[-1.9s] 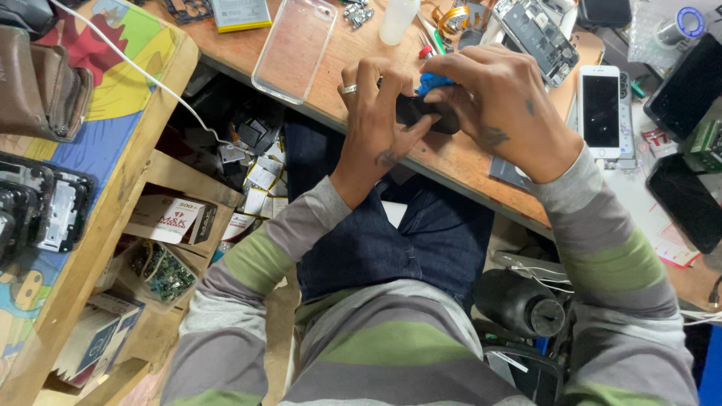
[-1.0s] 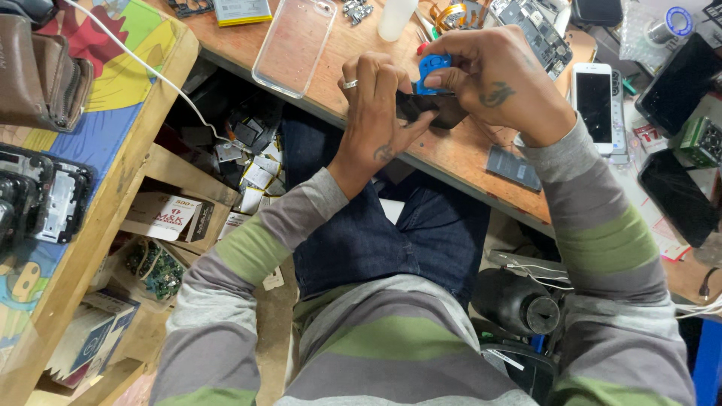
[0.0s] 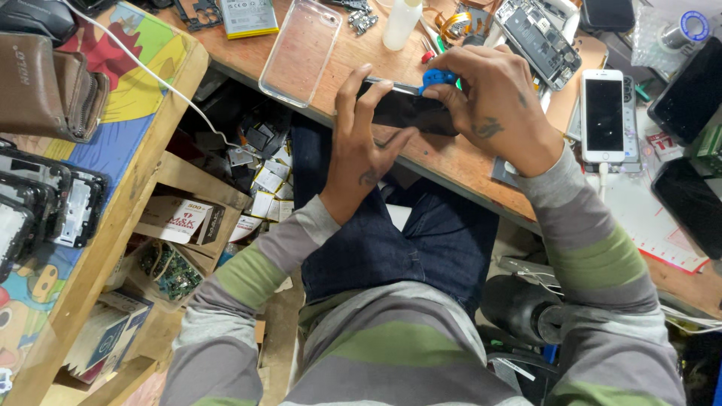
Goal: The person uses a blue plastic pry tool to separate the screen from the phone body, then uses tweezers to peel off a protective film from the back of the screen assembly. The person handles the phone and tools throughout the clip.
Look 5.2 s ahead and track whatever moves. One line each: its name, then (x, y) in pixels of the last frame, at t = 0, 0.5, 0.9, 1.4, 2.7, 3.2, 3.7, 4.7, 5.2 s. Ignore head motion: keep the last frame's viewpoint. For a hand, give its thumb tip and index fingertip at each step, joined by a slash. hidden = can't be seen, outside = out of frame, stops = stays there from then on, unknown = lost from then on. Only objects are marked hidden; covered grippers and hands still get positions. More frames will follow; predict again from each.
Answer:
blue plastic pry tool: (438, 79) (436, 86) (434, 80) (436, 84) (469, 76) (497, 83) (512, 93) (514, 105) (539, 94)
black phone body: (411, 101) (408, 105) (403, 97) (398, 96) (431, 95) (450, 78) (453, 74) (444, 68) (453, 77)
phone screen panel with silver back: (411, 112) (406, 118) (404, 117) (396, 115) (417, 102) (446, 91) (450, 72) (447, 63) (458, 75)
left hand: (415, 132)/(386, 83) (435, 129)/(387, 99) (429, 114)/(387, 99) (417, 115)/(352, 88) (429, 102)/(412, 87) (473, 99)/(450, 90) (492, 78)/(417, 19) (492, 80)/(451, 1) (492, 100)/(475, 14)
right hand: (427, 91)/(432, 70) (423, 101)/(428, 74) (426, 93)/(430, 73) (422, 95)/(432, 72) (448, 88)/(468, 70) (473, 85)/(494, 78) (490, 84)/(509, 87) (495, 106)/(507, 100) (519, 89)/(525, 80)

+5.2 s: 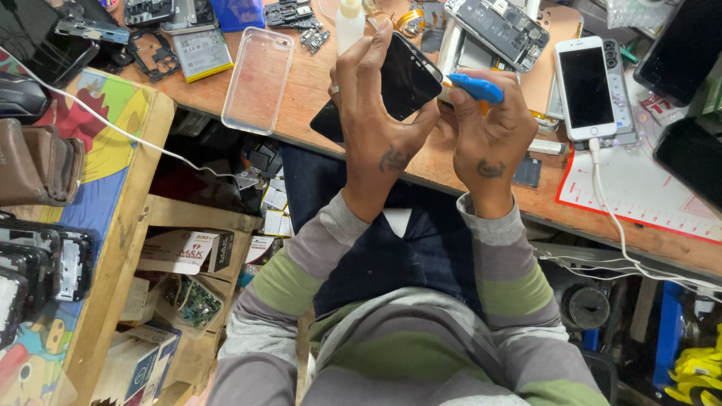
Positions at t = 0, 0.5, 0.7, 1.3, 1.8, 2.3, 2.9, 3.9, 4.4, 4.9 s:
blue plastic pry tool: (476, 88) (474, 85) (471, 87) (454, 101) (474, 82) (477, 77) (459, 76) (401, 78) (391, 121) (379, 120)
black phone body: (384, 90) (389, 95) (389, 94) (386, 97) (387, 96) (390, 97) (381, 91) (352, 83) (321, 82) (340, 87)
phone screen panel with silver back: (388, 87) (396, 90) (395, 90) (393, 93) (391, 93) (395, 94) (378, 91) (338, 83) (309, 73) (333, 84)
left hand: (433, 102)/(384, 27) (436, 101)/(396, 29) (438, 102)/(395, 29) (442, 110)/(397, 37) (437, 110)/(393, 37) (444, 111)/(396, 42) (437, 112)/(366, 34) (364, 101)/(315, 30) (325, 91)/(272, 24) (338, 125)/(309, 34)
right hand: (453, 87)/(460, 76) (456, 87)/(468, 74) (454, 90)/(465, 79) (451, 99)/(457, 80) (453, 88)/(462, 81) (453, 94)/(463, 80) (436, 96)/(437, 43) (391, 67)/(395, 32) (385, 121)/(391, 105) (350, 161)/(344, 48)

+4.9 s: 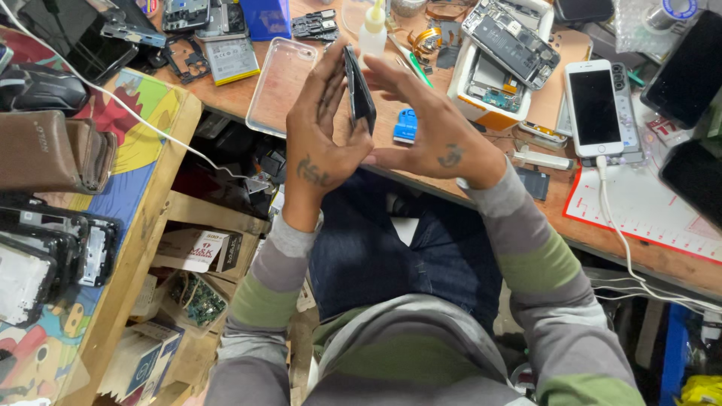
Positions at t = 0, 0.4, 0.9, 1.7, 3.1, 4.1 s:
black phone body: (362, 92) (359, 90) (361, 92) (352, 91) (357, 97) (379, 98)
phone screen panel with silver back: (355, 90) (353, 90) (353, 92) (336, 91) (336, 90) (337, 100)
left hand: (358, 129)/(337, 42) (351, 128)/(347, 36) (354, 124)/(346, 34) (335, 115)/(336, 61) (335, 116)/(338, 52) (332, 122)/(327, 61)
right hand: (367, 162)/(370, 57) (365, 141)/(355, 49) (366, 139)/(356, 50) (351, 140)/(359, 48) (347, 162)/(361, 39) (359, 149)/(382, 51)

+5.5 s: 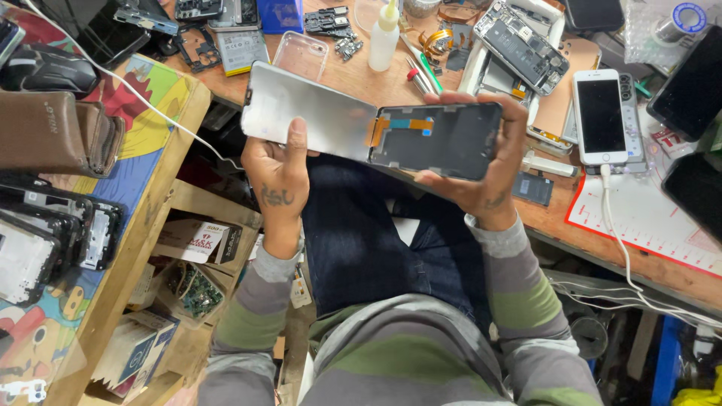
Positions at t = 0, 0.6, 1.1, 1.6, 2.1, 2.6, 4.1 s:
black phone body: (435, 140) (457, 153) (463, 154) (404, 150) (416, 150) (419, 139) (423, 132)
phone screen panel with silver back: (309, 112) (305, 133) (270, 148) (215, 266) (216, 371) (231, 392) hidden
left hand: (299, 121)/(296, 116) (285, 133)/(288, 126) (251, 149)/(249, 125) (215, 266)/(205, 281) (206, 364)/(195, 376) (212, 386)/(211, 396) (412, 168)/(409, 166)
right hand: (418, 180)/(479, 104) (466, 199)/(504, 103) (479, 184)/(497, 85) (414, 180)/(445, 91) (414, 171)/(457, 92) (420, 160)/(456, 79) (491, 102)/(440, 95)

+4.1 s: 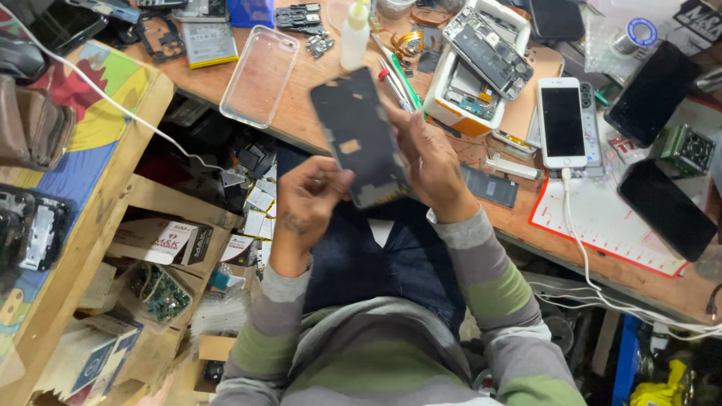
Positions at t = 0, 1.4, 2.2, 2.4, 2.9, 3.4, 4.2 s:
black phone body: (359, 138) (285, 129) (296, 136) stops
metal tweezers: hidden (342, 64) (355, 55) (374, 122) (404, 182) (380, 189) (380, 189)
left hand: (350, 173)/(348, 172) (295, 150)/(293, 170) (298, 156)/(300, 177) (291, 155)/(290, 179) (345, 177)/(330, 149) (328, 169)/(333, 153) (330, 168)/(331, 156)
right hand: (418, 109)/(373, 101) (364, 95)/(367, 90) (358, 53)/(363, 46) (378, 104)/(370, 99) (399, 164)/(389, 168) (375, 175)/(374, 172) (370, 176)/(372, 173)

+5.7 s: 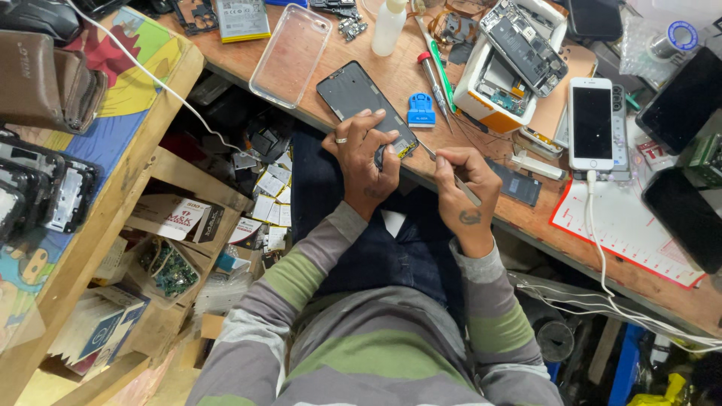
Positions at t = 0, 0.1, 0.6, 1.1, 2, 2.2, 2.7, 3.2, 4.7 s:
metal tweezers: (450, 173) (451, 174) (440, 170) (428, 157) (437, 168) (439, 164) (425, 151) (426, 134) (448, 158)
left hand: (391, 149)/(394, 138) (391, 150)/(395, 139) (392, 151)/(395, 140) (391, 151)/(394, 140) (390, 150)/(394, 140) (392, 151)/(394, 140) (393, 149)/(394, 137) (394, 149)/(394, 137) (410, 148)/(387, 150)
right hand: (440, 156)/(441, 154) (442, 158)/(442, 156) (433, 152)/(434, 149) (419, 140)/(421, 135) (429, 155)/(431, 151) (428, 149)/(431, 144) (414, 135)/(416, 128) (414, 123)/(414, 118) (458, 147)/(447, 147)

